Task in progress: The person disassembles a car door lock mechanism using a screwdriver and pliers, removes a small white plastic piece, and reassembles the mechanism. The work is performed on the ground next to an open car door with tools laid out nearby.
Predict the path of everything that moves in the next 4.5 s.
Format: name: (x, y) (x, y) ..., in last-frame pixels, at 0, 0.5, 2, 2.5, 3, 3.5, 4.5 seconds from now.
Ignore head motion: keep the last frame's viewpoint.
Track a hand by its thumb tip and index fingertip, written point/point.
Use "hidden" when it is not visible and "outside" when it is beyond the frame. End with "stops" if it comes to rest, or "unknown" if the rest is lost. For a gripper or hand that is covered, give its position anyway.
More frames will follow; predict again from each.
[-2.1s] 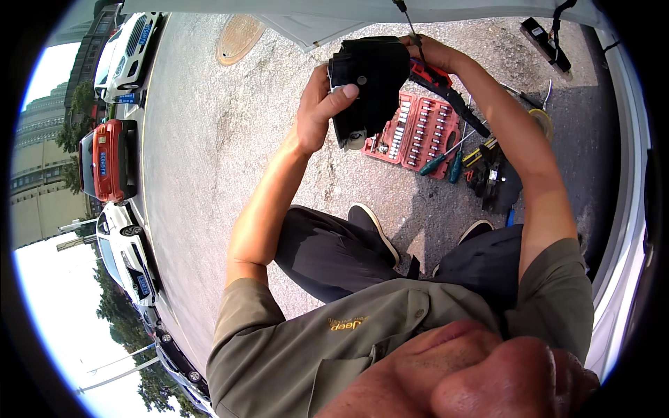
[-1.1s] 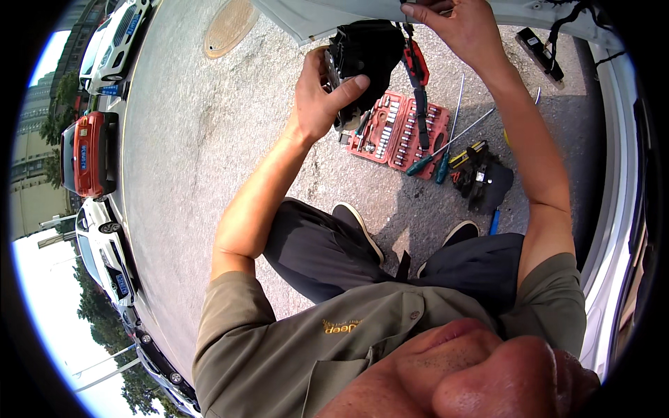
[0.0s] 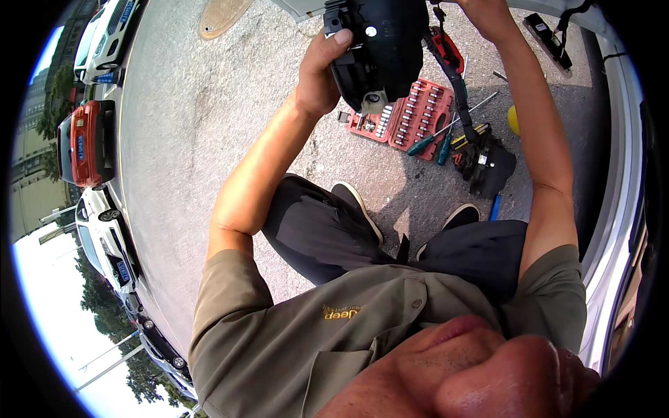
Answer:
black and silver door lock mechanism: (378, 50) (402, 64) (415, 71) (417, 70) (456, 74) (464, 71) (414, 69)
red and black door handle carrier with cable: (447, 61) (461, 85) hidden hidden hidden hidden hidden
left hand: (348, 34)/(372, 23) (331, 20)/(380, 20) (338, 8)/(403, 16) (338, 10)/(398, 16) (384, 26)/(391, 18) (377, 29)/(368, 10) (357, 28)/(353, 24)
right hand: outside outside (429, 18)/(421, 22) (431, 6)/(420, 22) outside (432, 22)/(403, 23) (397, 36)/(374, 44)

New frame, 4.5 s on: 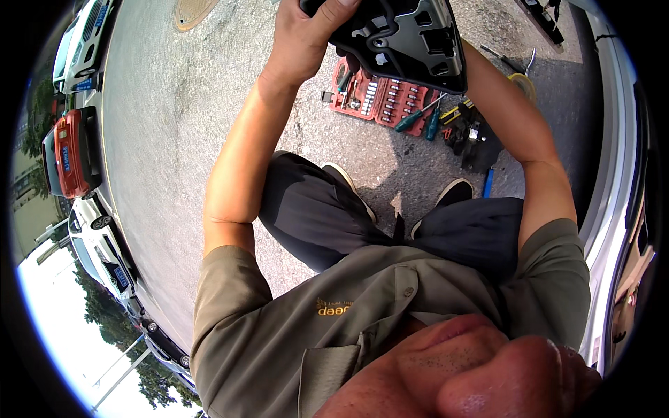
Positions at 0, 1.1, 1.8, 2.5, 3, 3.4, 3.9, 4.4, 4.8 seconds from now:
black and silver door lock mechanism: (399, 40) (363, 25) outside outside outside outside outside (484, 22) (501, 64)
red and black door handle carrier with cable: hidden hidden (437, 50) (412, 23) outside stops
left hand: outside outside (380, 35)/outside (393, 3)/outside (381, 1)/outside outside outside (461, 54)/(441, 2) (451, 55)/(477, 36)
right hand: (379, 9)/(355, 18) outside outside unknown

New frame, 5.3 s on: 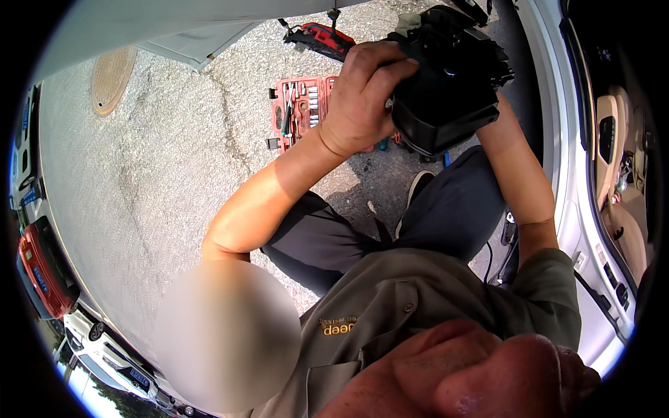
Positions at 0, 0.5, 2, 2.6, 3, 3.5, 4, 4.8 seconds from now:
black and silver door lock mechanism: (447, 82) (437, 76) (310, 83) (282, 130) (295, 139) (311, 135) (346, 170) (359, 168)
red and black door handle carrier with cable: (322, 41) (322, 41) (357, 67) (343, 64) (402, 64) (434, 70) (485, 100) (457, 91)
left hand: (407, 100)/(417, 65) (400, 88)/(405, 50) (298, 97)/(293, 54) (257, 146)/(254, 102) (243, 144)/(260, 101) (293, 159)/(282, 100) (347, 217)/(326, 150) (351, 205)/(343, 144)
right hand: (459, 40)/(421, 24) (432, 37)/(402, 30) (351, 70)/(358, 44) (364, 82)/(360, 76) (430, 88)/(417, 66) (471, 100)/(452, 81) (526, 122)/(513, 83) (482, 109)/(461, 61)

